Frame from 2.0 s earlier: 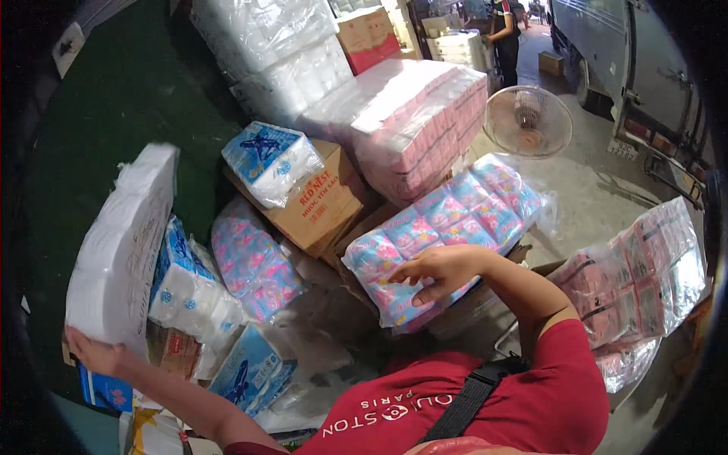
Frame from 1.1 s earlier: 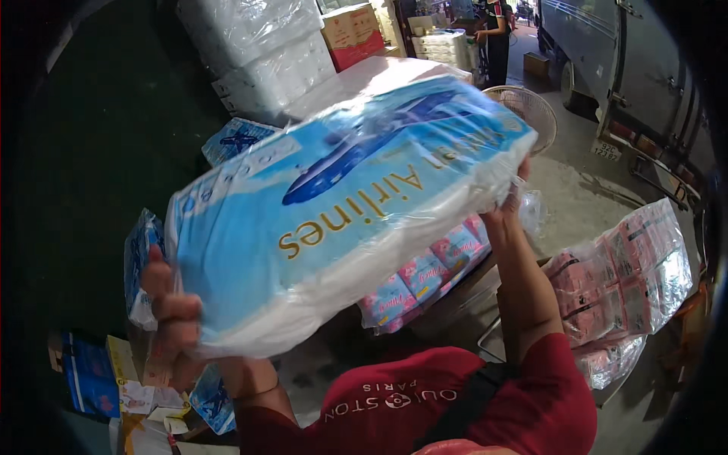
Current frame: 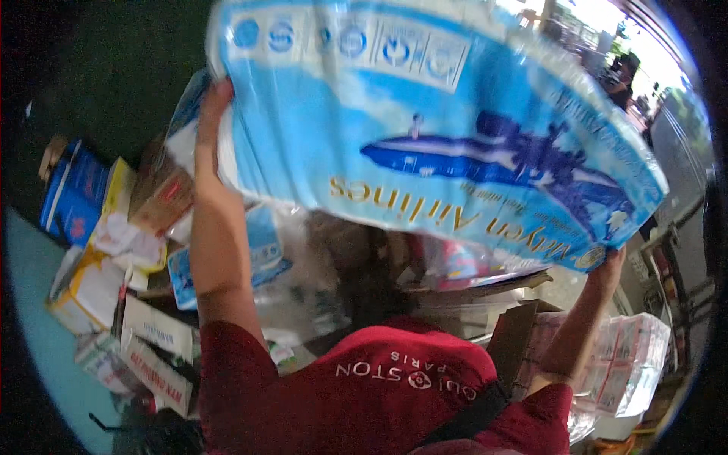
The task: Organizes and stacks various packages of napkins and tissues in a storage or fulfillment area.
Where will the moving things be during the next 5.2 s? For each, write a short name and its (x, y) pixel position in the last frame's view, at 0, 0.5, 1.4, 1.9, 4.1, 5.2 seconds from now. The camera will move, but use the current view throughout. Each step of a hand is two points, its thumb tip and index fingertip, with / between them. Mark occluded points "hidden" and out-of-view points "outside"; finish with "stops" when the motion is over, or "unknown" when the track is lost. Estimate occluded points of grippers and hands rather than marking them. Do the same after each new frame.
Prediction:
blue airplane-print tissue pack: (432, 136) (332, 297) (237, 302) (255, 272) (225, 264) (541, 267)
left hand: (205, 78)/(238, 65) (182, 277)/(185, 262) (267, 269)/(246, 249) (257, 250)/(235, 229) (240, 295)/(223, 298) (417, 90)/(396, 60)
right hand: (615, 250)/(612, 219) (504, 248)/(499, 232) (313, 259)/(330, 230) (402, 290)/(396, 234) (501, 235)/(490, 203) (559, 275)/(573, 235)

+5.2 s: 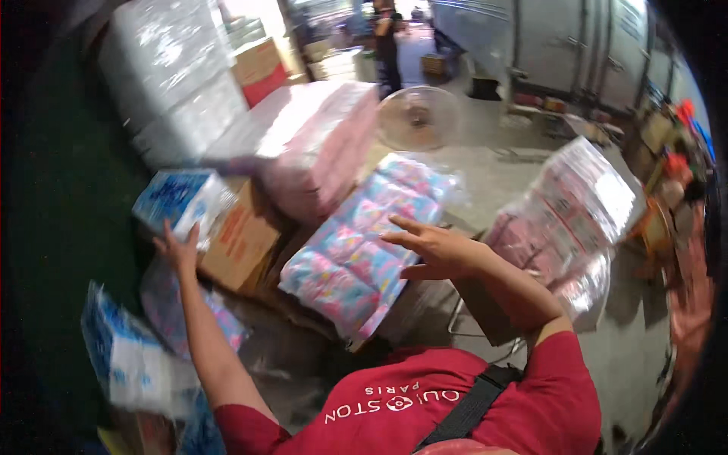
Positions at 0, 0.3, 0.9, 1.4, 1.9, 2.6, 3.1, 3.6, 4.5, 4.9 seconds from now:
blue airplane-print tissue pack: (182, 205) (188, 198) (193, 201) (247, 233) (246, 233) (245, 232) (247, 229) (249, 224) (303, 213) (323, 218)
left hand: (200, 225)/(168, 214) (192, 217)/(173, 212) (167, 219)/(155, 217) (235, 288)/(219, 277) (253, 337)/(247, 314) (206, 325)/(215, 317) (133, 250)/(88, 226) (190, 295)/(184, 290) (180, 297)/(194, 285) (162, 282)/(172, 272)
right hand: (408, 276)/(387, 237) (422, 282)/(405, 246) (391, 295)/(367, 263) (288, 245)/(280, 256) (273, 239)/(271, 226) (272, 233)/(275, 227) (281, 216)/(285, 225) (278, 217)/(280, 217) (353, 197)/(341, 199) (359, 209)/(349, 209)

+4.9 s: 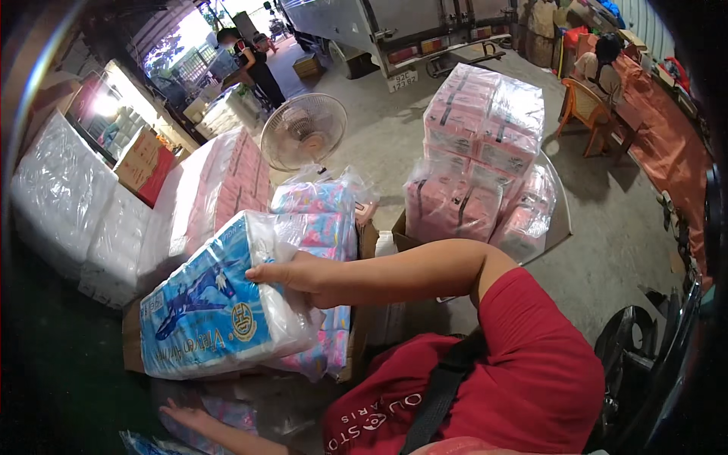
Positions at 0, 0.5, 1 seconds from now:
left hand: (163, 408)/(167, 395) (159, 390)/(165, 375) (156, 380)/(162, 367)

